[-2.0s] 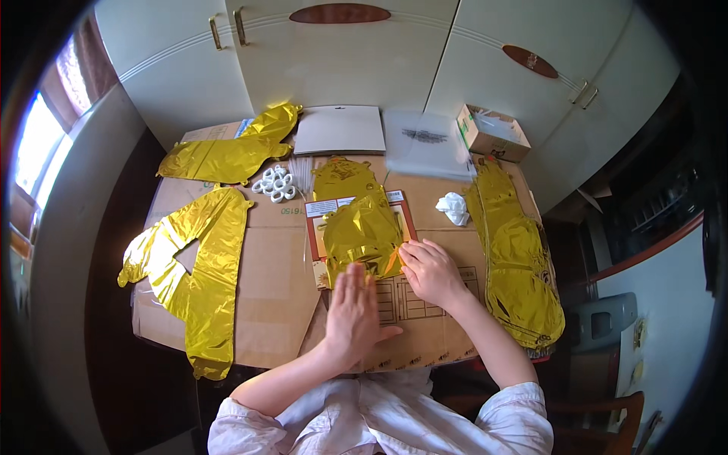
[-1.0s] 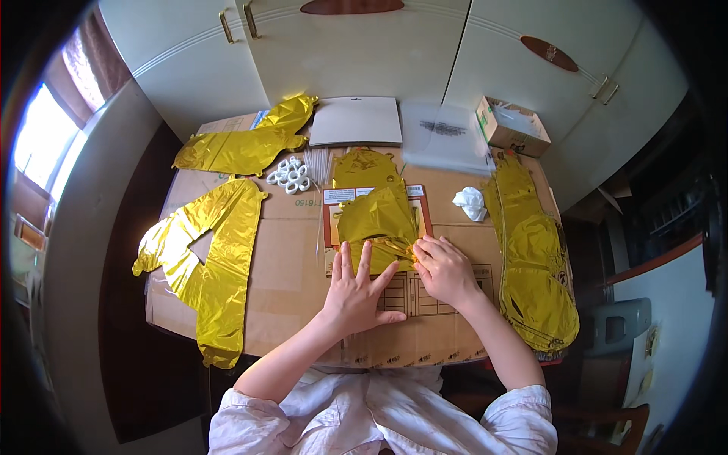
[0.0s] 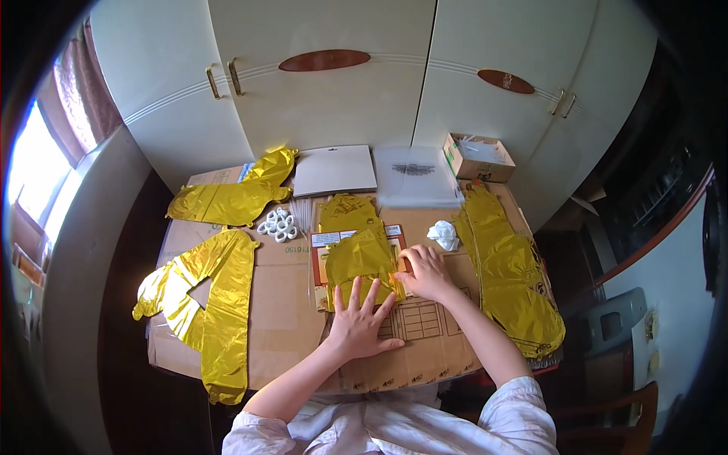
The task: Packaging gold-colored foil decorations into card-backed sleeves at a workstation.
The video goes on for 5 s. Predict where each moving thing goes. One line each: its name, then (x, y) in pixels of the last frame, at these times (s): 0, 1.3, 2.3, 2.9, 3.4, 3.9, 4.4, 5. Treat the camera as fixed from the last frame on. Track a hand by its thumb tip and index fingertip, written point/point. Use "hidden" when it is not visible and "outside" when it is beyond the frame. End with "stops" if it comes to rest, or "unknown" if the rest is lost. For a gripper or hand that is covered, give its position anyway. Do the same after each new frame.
folded gold foil balloon: (358, 257) (383, 285) (379, 294) stops
printed FALL backing card: (361, 266) (479, 219) (496, 286) stops
left hand: (403, 344)/(392, 292) (410, 385)/(409, 339) (410, 397)/(410, 344) (410, 396)/(402, 337) (408, 397)/(401, 338) unknown
right hand: (397, 274)/(403, 254) (524, 223)/(520, 217) (441, 335)/(434, 324) (425, 337)/(409, 332) (425, 343)/(410, 331) (424, 341)/(410, 328) (415, 331)/(403, 314) (413, 319)/(407, 306)

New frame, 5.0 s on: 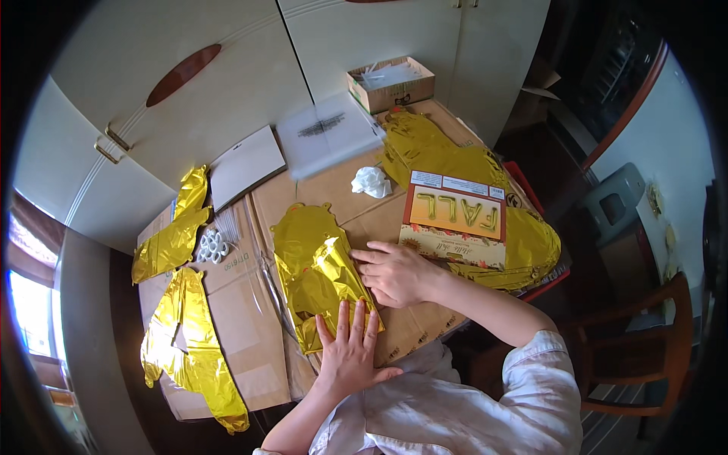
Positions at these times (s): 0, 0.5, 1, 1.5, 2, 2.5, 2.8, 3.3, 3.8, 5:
folded gold foil balloon: (322, 275) (321, 275) (319, 276) (317, 281) (309, 280) (303, 280) (309, 275) (318, 273) (324, 294) (279, 307)
printed FALL backing card: (455, 218) (455, 218) (455, 218) (455, 218) (455, 218) (455, 218) (455, 218) (455, 218) (455, 218) (377, 360)
right hand: (372, 288)/(362, 275) (368, 275)/(360, 261) (361, 255)/(352, 238) (380, 282)/(364, 262) (346, 309)/(335, 282) (348, 304)/(336, 278) (347, 295)/(337, 266) (341, 271)/(335, 238) (351, 275)/(341, 243) (379, 421)/(363, 409)

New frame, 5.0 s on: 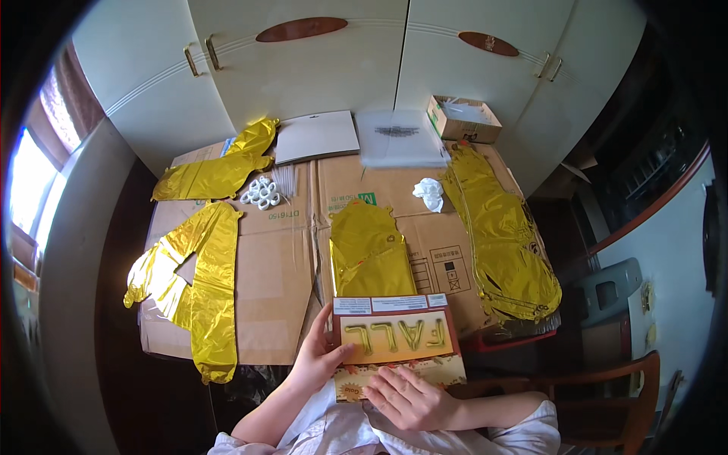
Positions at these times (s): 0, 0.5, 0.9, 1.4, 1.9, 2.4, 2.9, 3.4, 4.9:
folded gold foil balloon: (372, 264) (372, 264) (372, 264) (372, 264) (363, 240) (359, 240) (363, 239) (364, 237) (372, 277)
printed FALL backing card: (396, 344) (383, 321) (379, 312) (379, 311) stops
left hand: (352, 344)/(331, 303) (341, 327)/(340, 302) (340, 315)/(335, 291) (371, 338)/(364, 307) (384, 366)/(397, 325) (382, 363)/(390, 324) (389, 359)/(393, 319) (389, 359)/(394, 318) (376, 369)/(373, 344)
right hand: (383, 402)/(371, 387) (389, 369)/(380, 332) (383, 355)/(376, 313) (381, 342)/(377, 307) (380, 254)/(389, 219) (379, 260)/(387, 212) (380, 252)/(393, 206) (376, 246)/(384, 220) (388, 309)/(386, 299)

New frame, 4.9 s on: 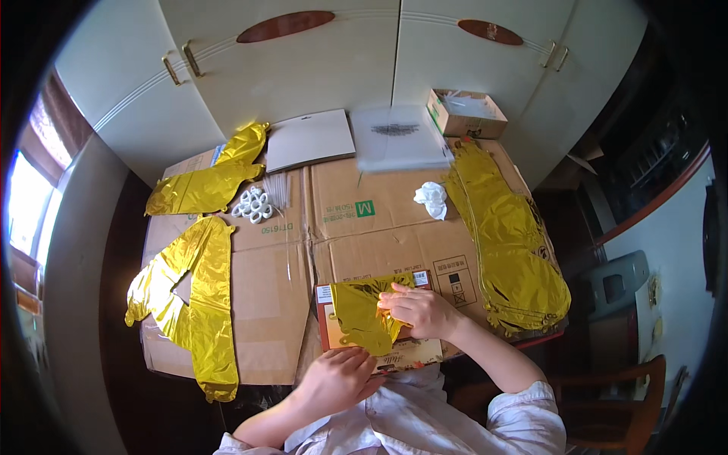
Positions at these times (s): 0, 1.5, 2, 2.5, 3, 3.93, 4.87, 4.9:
folded gold foil balloon: (370, 309) (379, 316) (377, 312) (379, 315) (385, 313) (385, 318) stops
left hand: (379, 387)/(376, 361) (374, 311)/(370, 279) (359, 318)/(345, 282) (386, 292)/(399, 262) (391, 302)/(406, 272) stops
right hand: (391, 322)/(389, 312) (390, 310)/(391, 278) (400, 304)/(404, 271) (400, 302)/(404, 270) (411, 362)/(411, 325) (413, 298)/(411, 278) (408, 375)/(398, 346) (408, 374)/(398, 346)

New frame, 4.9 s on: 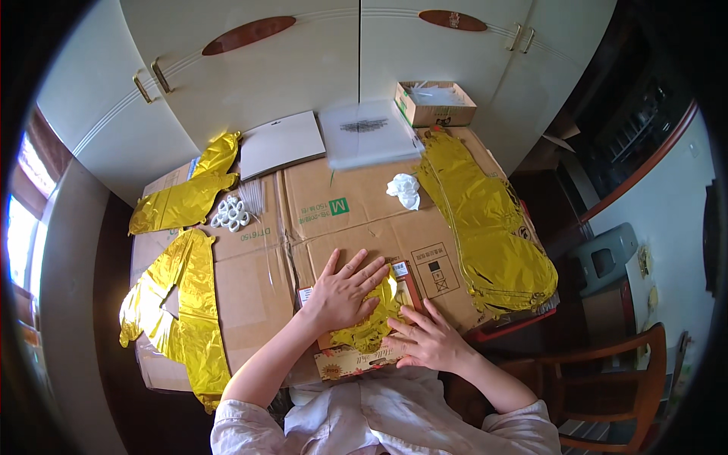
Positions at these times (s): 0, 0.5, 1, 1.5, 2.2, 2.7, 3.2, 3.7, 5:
printed FALL backing card: (365, 320) (365, 318) (366, 317) (367, 318) (367, 318) (367, 318) (367, 318) (367, 319) (491, 282)
left hand: (376, 299)/(385, 264) (391, 310)/(398, 276) (394, 309)/(399, 275) (394, 309)/(394, 278) (357, 296)/(359, 260) (361, 335)/(351, 290) (369, 259)/(379, 229) (379, 268)/(391, 243) (379, 263)/(385, 236)
right hand: (399, 367)/(385, 340) (399, 365)/(387, 337) (397, 360)/(391, 338) (384, 283)/(384, 254) (380, 290)/(376, 270) (381, 289)/(377, 267) (381, 288)/(377, 268) (380, 376)/(369, 351) (508, 313)/(509, 314)

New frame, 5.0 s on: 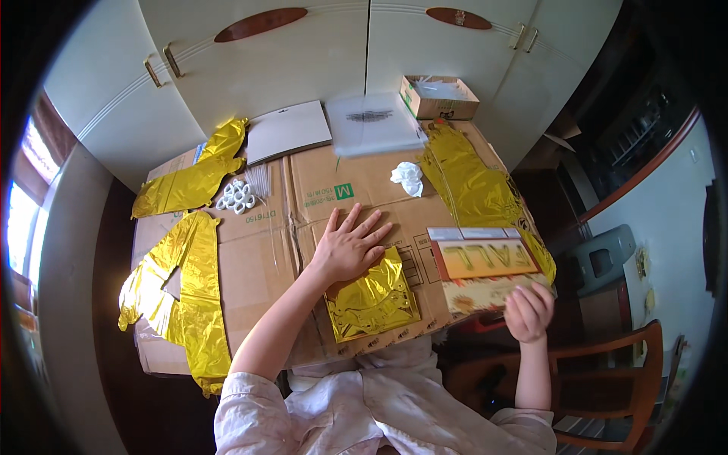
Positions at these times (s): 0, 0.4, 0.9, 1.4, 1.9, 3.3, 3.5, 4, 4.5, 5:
printed FALL backing card: (490, 270) (466, 257) stops
right hand: (507, 299)/(509, 299) (457, 308)/(458, 290) (373, 285)/(381, 256) (374, 286)/(381, 256) (376, 287)/(382, 256) (381, 343)/(380, 318) (376, 337)/(375, 308) (379, 325)/(378, 308) (374, 297)/(385, 283) (371, 313)/(363, 302)

